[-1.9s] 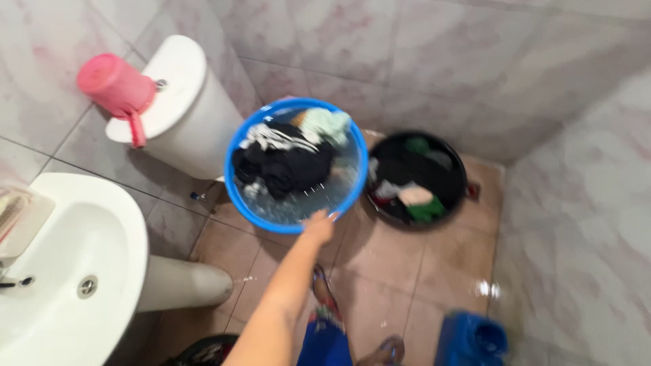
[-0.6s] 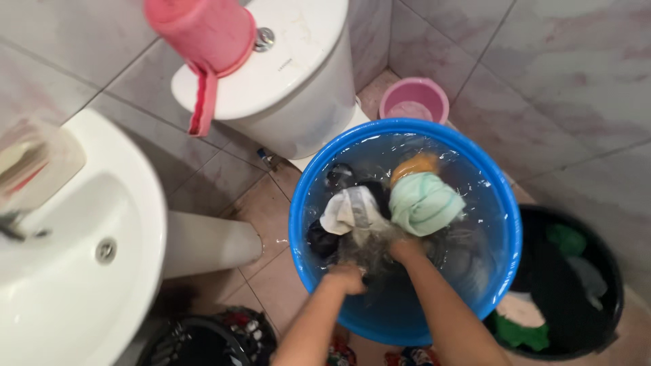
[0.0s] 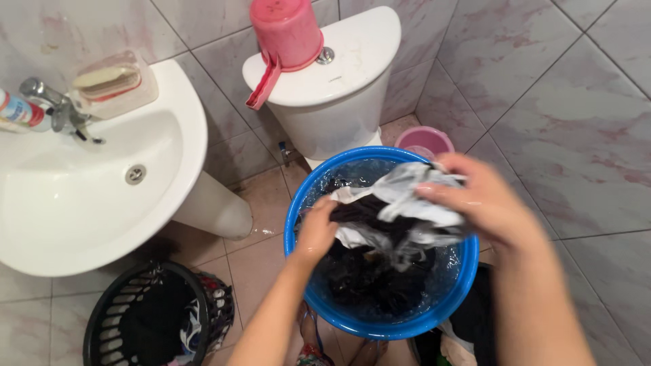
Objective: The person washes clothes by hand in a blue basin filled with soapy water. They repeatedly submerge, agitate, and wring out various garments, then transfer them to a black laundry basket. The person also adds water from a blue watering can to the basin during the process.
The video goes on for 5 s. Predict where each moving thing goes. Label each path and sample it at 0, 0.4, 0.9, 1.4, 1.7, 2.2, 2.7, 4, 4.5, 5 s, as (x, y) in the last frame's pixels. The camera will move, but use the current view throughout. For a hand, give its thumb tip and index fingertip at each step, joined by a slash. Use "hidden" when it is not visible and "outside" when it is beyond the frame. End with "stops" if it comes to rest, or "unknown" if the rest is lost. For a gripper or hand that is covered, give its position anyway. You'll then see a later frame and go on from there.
black and white garment: (395, 213) (351, 229) (358, 262) (360, 268) (368, 244) (381, 199) (431, 190) (380, 211) (169, 318) (171, 324)
left hand: (332, 223)/(338, 202) (347, 264)/(342, 221) (345, 288)/(344, 254) (337, 280)/(338, 267) (337, 257)/(341, 242) (347, 250)/(341, 207) (422, 212)/(417, 198) (377, 192)/(385, 184) (41, 346)/(63, 331) (149, 309)/(157, 288)
right hand: (420, 188)/(426, 182) (394, 222)/(387, 223) (389, 270)/(383, 258) (384, 243)/(379, 232) (362, 250)/(366, 230) (371, 213)/(374, 187) (442, 194)/(413, 187) (341, 272)/(351, 256) (307, 283)/(301, 266) (319, 253)/(318, 244)

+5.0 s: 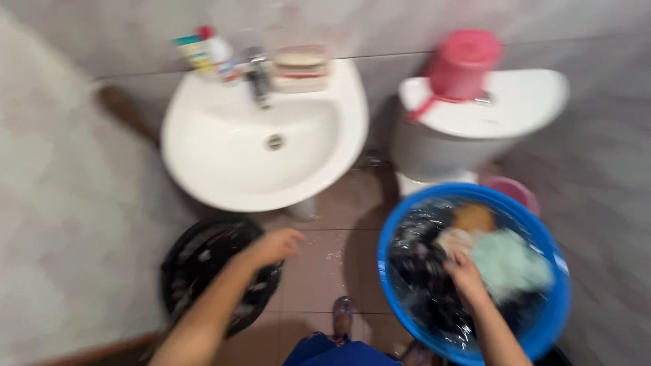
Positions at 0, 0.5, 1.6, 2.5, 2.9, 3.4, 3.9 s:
dark plaid garment: (437, 274) (650, 282) (594, 267) (631, 304) outside (547, 282) (298, 254)
left hand: (294, 254)/(299, 240) (508, 258)/(515, 223) (502, 215)/(525, 217) (547, 240)/(575, 243) (572, 219)/(586, 233) (541, 255)/(535, 248) (288, 207)/(282, 200)
right hand: (442, 268)/(439, 260) outside (631, 262)/(589, 246) outside/(617, 278) outside (506, 297)/(506, 271) (430, 309)/(423, 303)

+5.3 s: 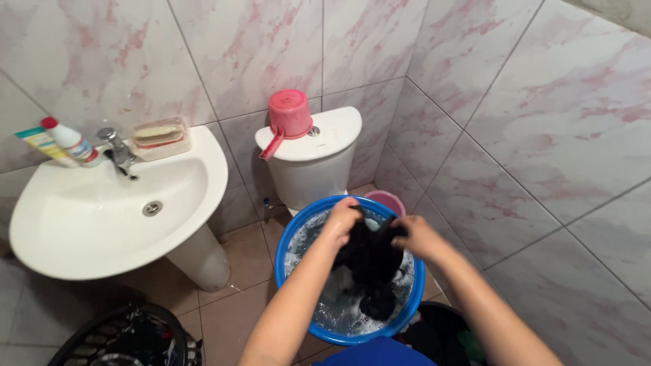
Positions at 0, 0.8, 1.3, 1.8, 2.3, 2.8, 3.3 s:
black printed garment: (372, 254) (368, 230) (342, 256) (326, 239) (341, 169) (359, 256) (354, 284)
left hand: (362, 218)/(362, 210) (364, 200)/(365, 190) (332, 253)/(335, 248) (300, 188)/(308, 187) (302, 83)/(308, 84) (332, 262)/(340, 221) (328, 286)/(335, 272)
right hand: (390, 242)/(391, 223) (419, 176)/(404, 166) (347, 231)/(345, 231) (374, 248)/(369, 238) (425, 132)/(442, 156) (391, 278)/(390, 238) (366, 296)/(370, 283)

